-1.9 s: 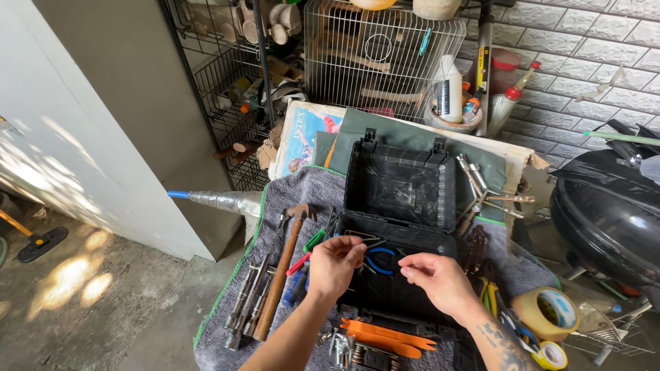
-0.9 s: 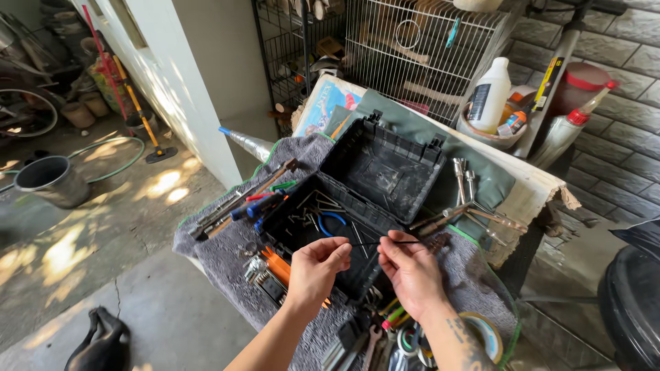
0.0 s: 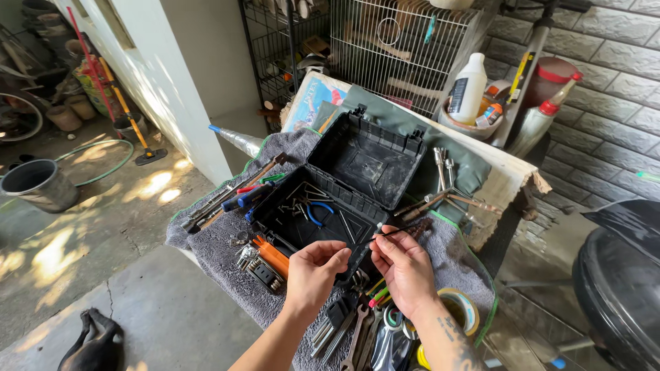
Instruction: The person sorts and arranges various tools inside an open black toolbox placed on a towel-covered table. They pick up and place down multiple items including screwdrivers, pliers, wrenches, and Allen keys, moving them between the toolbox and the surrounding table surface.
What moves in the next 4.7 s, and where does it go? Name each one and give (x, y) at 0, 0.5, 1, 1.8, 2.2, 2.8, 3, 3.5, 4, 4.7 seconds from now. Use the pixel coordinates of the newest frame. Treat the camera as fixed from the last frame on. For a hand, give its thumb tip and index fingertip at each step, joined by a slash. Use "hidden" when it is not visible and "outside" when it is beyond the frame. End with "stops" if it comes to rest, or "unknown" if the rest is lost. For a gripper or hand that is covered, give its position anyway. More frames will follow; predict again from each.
black cable tie: (377, 237) (366, 277) (403, 370) (433, 350) (418, 328) (420, 315) hidden hidden hidden hidden
left hand: (347, 252)/(345, 249) (336, 251)/(340, 246) (411, 356)/(410, 350) (427, 370)/(423, 360) (421, 363)/(418, 356) (418, 346)/(414, 343) (407, 292)/(400, 281) (287, 215)/(298, 205) (255, 186)/(272, 183) (264, 197)/(274, 198)
right hand: (384, 240)/(384, 231) (384, 278)/(384, 275) (420, 366)/(419, 360) (449, 338)/(447, 330) (429, 307)/(425, 299) (431, 297)/(427, 291) (426, 261)/(413, 256) (385, 202)/(368, 207) (345, 192)/(333, 195) (303, 243)/(304, 236)

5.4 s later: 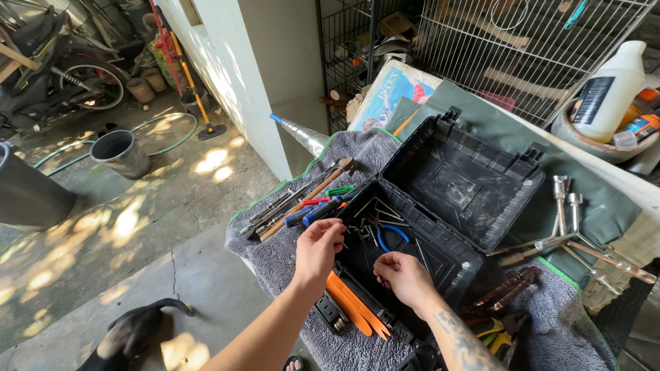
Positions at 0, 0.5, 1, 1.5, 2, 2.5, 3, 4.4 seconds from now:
black cable tie: (369, 266) (378, 255) (387, 278) (395, 290) (406, 302) (384, 309) outside outside
left hand: (338, 225)/(341, 223) (372, 244)/(372, 236) (384, 246)/(384, 251) (397, 259)/(393, 264) (356, 226)/(357, 232) (388, 280)/(383, 284) (453, 369)/outside outside
right hand: (374, 265)/(374, 269) (387, 275)/(381, 269) (393, 271)/(383, 272) (405, 278)/(392, 283) (433, 306)/(421, 303) (386, 341)/(390, 326) outside outside

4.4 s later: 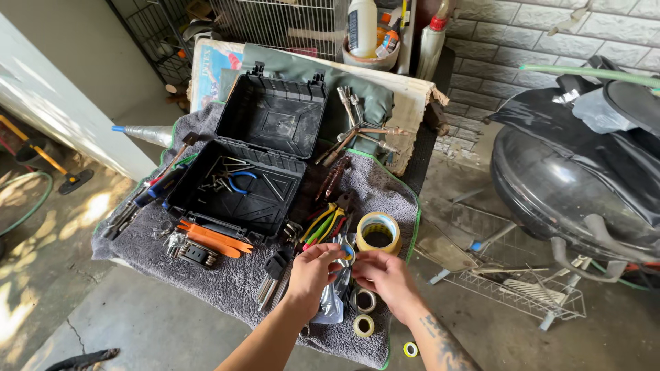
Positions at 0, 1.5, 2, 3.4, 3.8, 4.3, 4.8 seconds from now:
short silver bolt: hidden hidden hidden (190, 170) (215, 167) (203, 173) (194, 173)
left hand: (338, 252)/(340, 248) (114, 188)/(152, 178) (125, 191)/(148, 184) (179, 172)/(179, 163) (192, 170)/(192, 154) (196, 171)/(204, 166) (181, 172)/(186, 169)
right hand: (358, 265)/(355, 257) (250, 169)/(239, 173) (242, 154)/(238, 161) (204, 175)/(206, 166) (237, 172)/(237, 166) (210, 182)/(215, 166) (207, 179)/(208, 167)

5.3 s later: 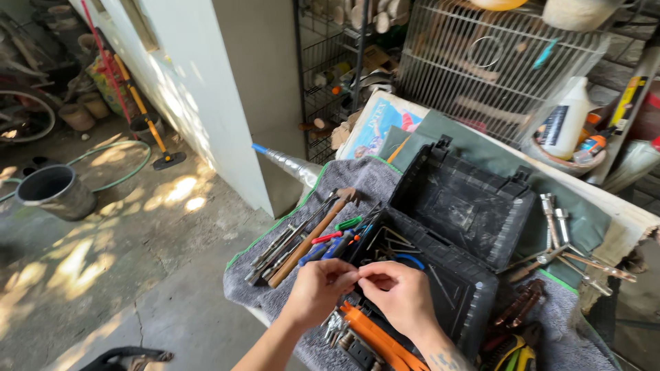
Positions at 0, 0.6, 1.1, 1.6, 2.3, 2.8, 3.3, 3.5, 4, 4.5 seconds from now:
short silver bolt: (358, 273) (344, 301) (346, 300) hidden hidden hidden hidden hidden hidden hidden
blue-handled needle-nose pliers: (403, 258) (403, 258) (403, 258) (403, 258) (403, 264) (405, 257) (410, 261) (399, 258) (413, 266) (477, 275)
left hand: (355, 277)/(356, 277) (337, 312)/(340, 308) (342, 295)/(342, 289) (365, 261)/(367, 252) (389, 263)/(390, 256) (394, 261)/(389, 246) (431, 268)/(440, 278) (435, 261)/(414, 276) (441, 263)/(426, 289) (468, 284)/(480, 280)
right hand: (363, 279)/(363, 271) (349, 297)/(348, 287) (352, 302)/(351, 296) (388, 279)/(386, 271) (410, 286)/(412, 270) (422, 280)/(412, 278) (431, 290)/(422, 282) (427, 297)/(424, 291) (435, 296)/(432, 292) (487, 317)/(477, 306)

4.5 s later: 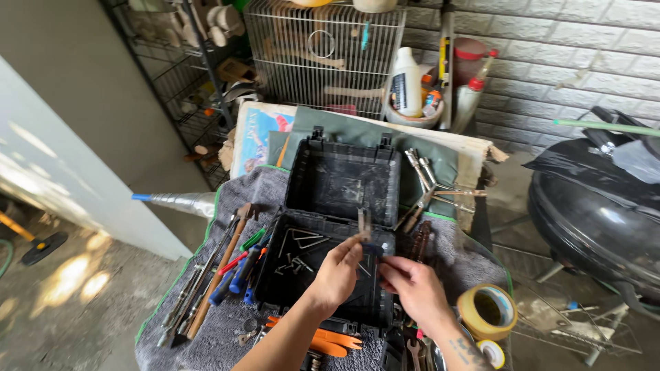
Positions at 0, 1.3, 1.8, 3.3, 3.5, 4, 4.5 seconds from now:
blue-handled needle-nose pliers: (363, 236) (433, 295) (435, 283) (421, 288) stops
long silver screw: hidden hidden hidden hidden (301, 258) (312, 250) (335, 235)
left hand: (359, 247)/(370, 239) (419, 298)/(419, 288) (419, 294)/(416, 289) (263, 265)/(277, 260) (266, 270)/(278, 264) (291, 260)/(289, 253) (332, 243)/(329, 232)
right hand: (382, 267)/(375, 261) (436, 312)/(440, 300) (437, 299)/(439, 295) (321, 264)/(320, 256) (310, 269)/(309, 252) (320, 258)/(316, 248) (350, 237)/(350, 219)

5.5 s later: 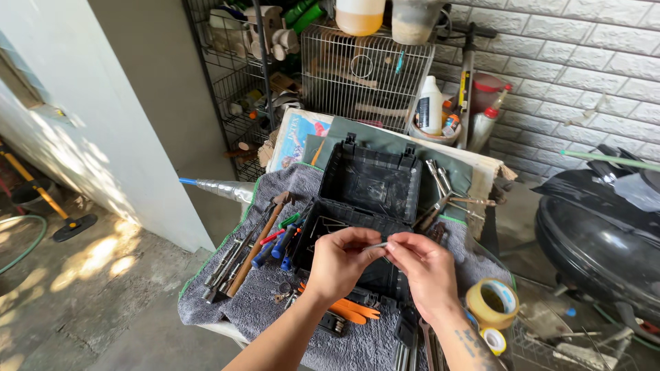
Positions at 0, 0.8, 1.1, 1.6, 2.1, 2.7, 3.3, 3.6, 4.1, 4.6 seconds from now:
long silver screw: (377, 245) (396, 184) (403, 183) (374, 197) (293, 265) (292, 290) hidden hidden hidden hidden
left hand: (382, 251)/(379, 238) (385, 189)/(383, 179) (404, 187)/(396, 175) (372, 206)/(370, 202) (282, 274)/(277, 267) (284, 301)/(281, 295) (271, 246)/(291, 243) (311, 267)/(317, 260) (319, 271)/(321, 263) (339, 253)/(328, 246)
right hand: (394, 248)/(393, 239) (413, 192)/(419, 177) (407, 196)/(407, 182) (384, 195)/(382, 183) (294, 266)/(294, 255) (303, 282)/(304, 276) (353, 253)/(351, 251) (361, 281)/(361, 273) (355, 280)/(351, 277) (357, 262)/(358, 262)

